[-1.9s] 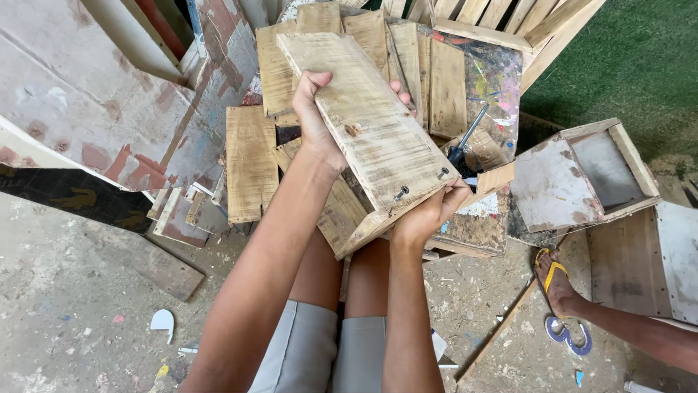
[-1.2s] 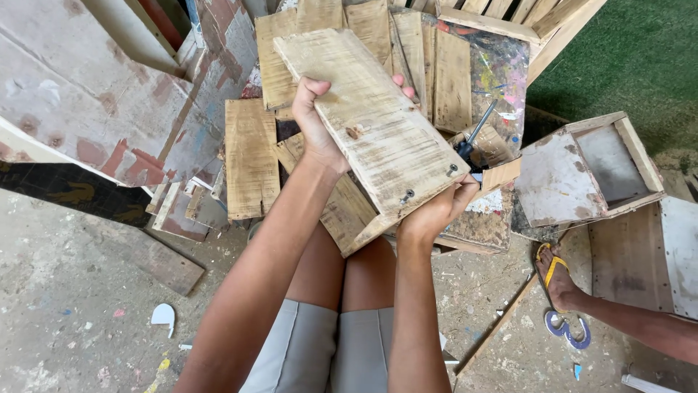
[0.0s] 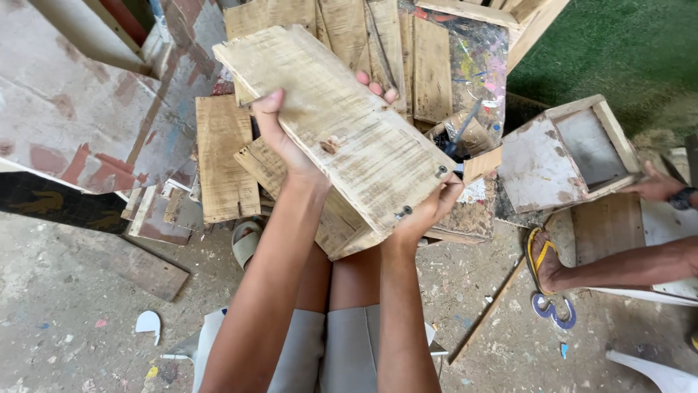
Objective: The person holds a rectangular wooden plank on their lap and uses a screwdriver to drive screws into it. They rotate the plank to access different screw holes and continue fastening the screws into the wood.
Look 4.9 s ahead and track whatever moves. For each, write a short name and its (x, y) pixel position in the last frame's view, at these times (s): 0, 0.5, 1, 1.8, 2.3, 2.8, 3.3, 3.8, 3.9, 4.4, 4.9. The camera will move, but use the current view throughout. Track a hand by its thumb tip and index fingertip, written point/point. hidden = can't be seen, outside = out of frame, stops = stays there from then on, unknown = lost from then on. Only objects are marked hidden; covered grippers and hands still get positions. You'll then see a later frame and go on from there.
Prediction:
wooden plank assembly with screws: (338, 133) (336, 124) (316, 121) (303, 156) (280, 168) (300, 140) (297, 147) stops
black-handled screwdriver: (456, 140) (460, 131) (441, 117) (439, 123) (440, 118) (390, 103) stops
left hand: (276, 94)/(350, 79) (274, 106)/(340, 82) (260, 101)/(323, 73) (248, 172)/(300, 108) (233, 204)/(278, 126) (235, 131)/(299, 107) (229, 142)/(291, 112) (231, 153)/(294, 109) (231, 157)/(292, 109) (227, 142)/(290, 109) (228, 145)/(294, 109)
right hand: (441, 174)/(435, 184) (428, 165)/(433, 170) (419, 178)/(424, 180) (451, 193)/(456, 190) (453, 196)/(458, 189) (440, 198)/(444, 187) (435, 202)/(437, 188) (432, 207)/(433, 191) (419, 183)/(420, 164) (402, 165)/(400, 142) (415, 160)/(413, 145)

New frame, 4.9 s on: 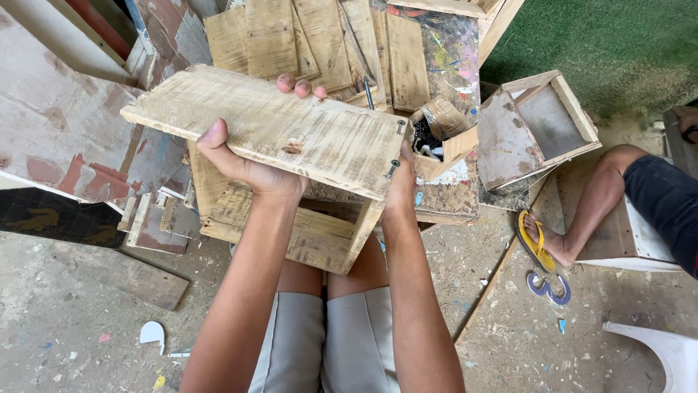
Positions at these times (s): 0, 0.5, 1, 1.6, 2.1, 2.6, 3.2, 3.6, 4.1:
wooden plank assembly with screws: (278, 135) (277, 137) (264, 149) (258, 149) (260, 150) stops
black-handled screwdriver: (370, 97) (371, 98) (518, 104) (549, 114) (525, 118) (499, 93) (505, 105) (500, 103) (517, 111)
left hand: (217, 128)/(275, 94) (219, 138)/(273, 96) (217, 155)/(265, 100) (220, 162)/(260, 104) (223, 158)/(264, 104) (223, 159)/(260, 108) (229, 159)/(267, 107) (233, 161)/(269, 105) (233, 164)/(270, 108)
right hand: (396, 144)/(394, 132) (399, 144)/(395, 137) (547, 76)/(535, 86) (583, 38)/(554, 79) (544, 55)/(524, 88) (498, 34)/(524, 73) (506, 46)/(505, 62) (493, 53)/(498, 59) (513, 96)/(532, 57)

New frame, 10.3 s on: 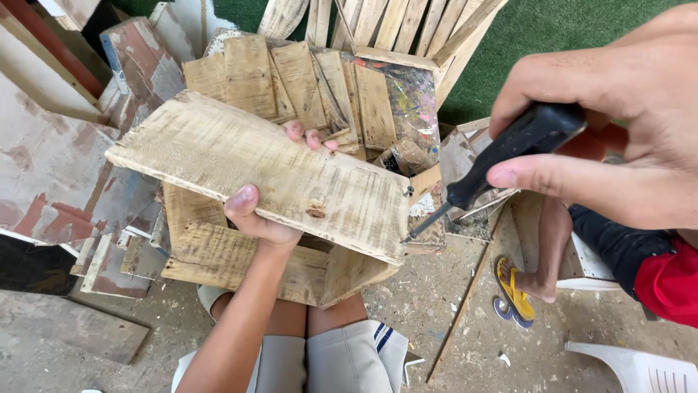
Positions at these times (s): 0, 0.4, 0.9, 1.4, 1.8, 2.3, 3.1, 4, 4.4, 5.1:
wooden plank assembly with screws: (273, 183) (289, 191) (309, 195) (305, 190) (306, 190) (307, 183) (297, 191) (335, 190) (351, 200) (348, 210)
black-handled screwdriver: hidden hidden hidden hidden hidden hidden hidden (411, 258) (430, 279) (424, 284)
left hand: (255, 195)/(291, 142) (232, 179)/(300, 145) (248, 164)/(327, 145) (243, 164)/(317, 144) (243, 168)/(316, 145) (240, 155)/(305, 127) (350, 276)/(335, 230) (306, 277)/(319, 230) (322, 301)/(339, 248) (324, 282)/(337, 259)

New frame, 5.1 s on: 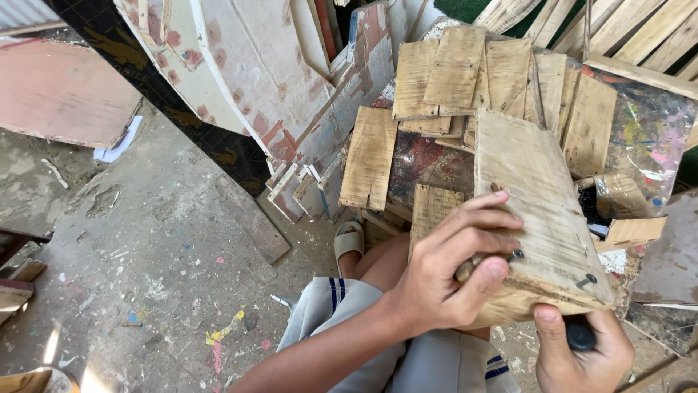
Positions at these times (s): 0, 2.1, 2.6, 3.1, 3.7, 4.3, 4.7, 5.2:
wooden plank assembly with screws: (529, 213) (546, 204) (540, 201) (537, 205) (537, 205) (525, 203) stops
black-handled screwdriver: (579, 335) hidden outside outside outside outside outside outside
left hand: (498, 263)/(511, 251) (521, 242)/(494, 257) (515, 245)/(492, 258) (519, 246)/(489, 259) (508, 246)/(482, 258) (505, 246)/(477, 262) (505, 247)/(477, 259) (503, 248)/(481, 256)

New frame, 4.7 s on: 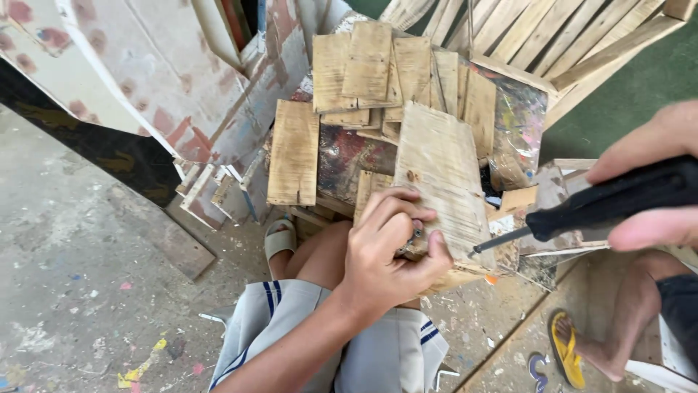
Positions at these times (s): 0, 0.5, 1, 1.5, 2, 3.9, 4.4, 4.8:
wooden plank assembly with screws: (442, 186) (442, 186) (440, 189) (446, 188) (456, 189) (455, 174) (447, 180) (452, 180)
black-handled screwdriver: (589, 210) (582, 203) (573, 195) (592, 203) (606, 219) hidden (640, 215) (639, 248)
left hand: (432, 230)/(410, 244) (431, 231)/(413, 241) (428, 234)/(409, 243) (434, 230)/(415, 244) (416, 216)/(413, 240) (448, 185)/(456, 167) (439, 192)/(438, 187) (449, 192)/(452, 180)
right hand: (469, 135)/(469, 131) (496, 162)/(495, 154) (598, 193)/(585, 171) (617, 228)/(578, 161) (644, 245)/(599, 190) unknown

